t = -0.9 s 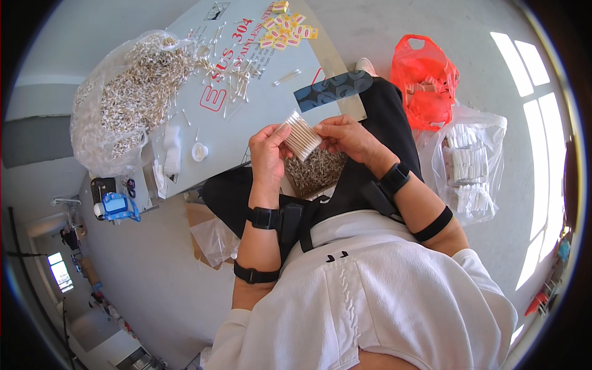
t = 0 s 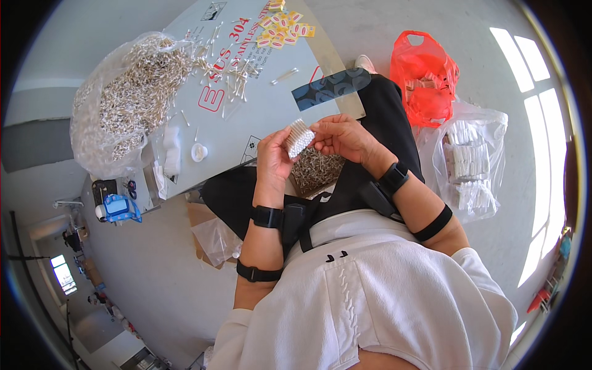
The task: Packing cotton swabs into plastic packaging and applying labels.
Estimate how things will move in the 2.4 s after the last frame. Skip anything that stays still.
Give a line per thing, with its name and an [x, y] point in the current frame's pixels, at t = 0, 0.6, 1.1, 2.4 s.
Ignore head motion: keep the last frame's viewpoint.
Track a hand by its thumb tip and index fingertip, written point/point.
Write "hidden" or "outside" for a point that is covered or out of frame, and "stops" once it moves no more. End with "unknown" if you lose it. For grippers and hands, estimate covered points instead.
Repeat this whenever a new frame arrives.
clear plastic packet of cotton swabs: [299, 138] [300, 137] [303, 135] [308, 113]
left hand: [285, 125]/[293, 127] [286, 125]/[291, 125] [293, 117]/[292, 116] [301, 121]/[296, 117]
right hand: [314, 124]/[311, 133] [313, 124]/[311, 133] [311, 133]/[312, 135] [313, 123]/[307, 119]

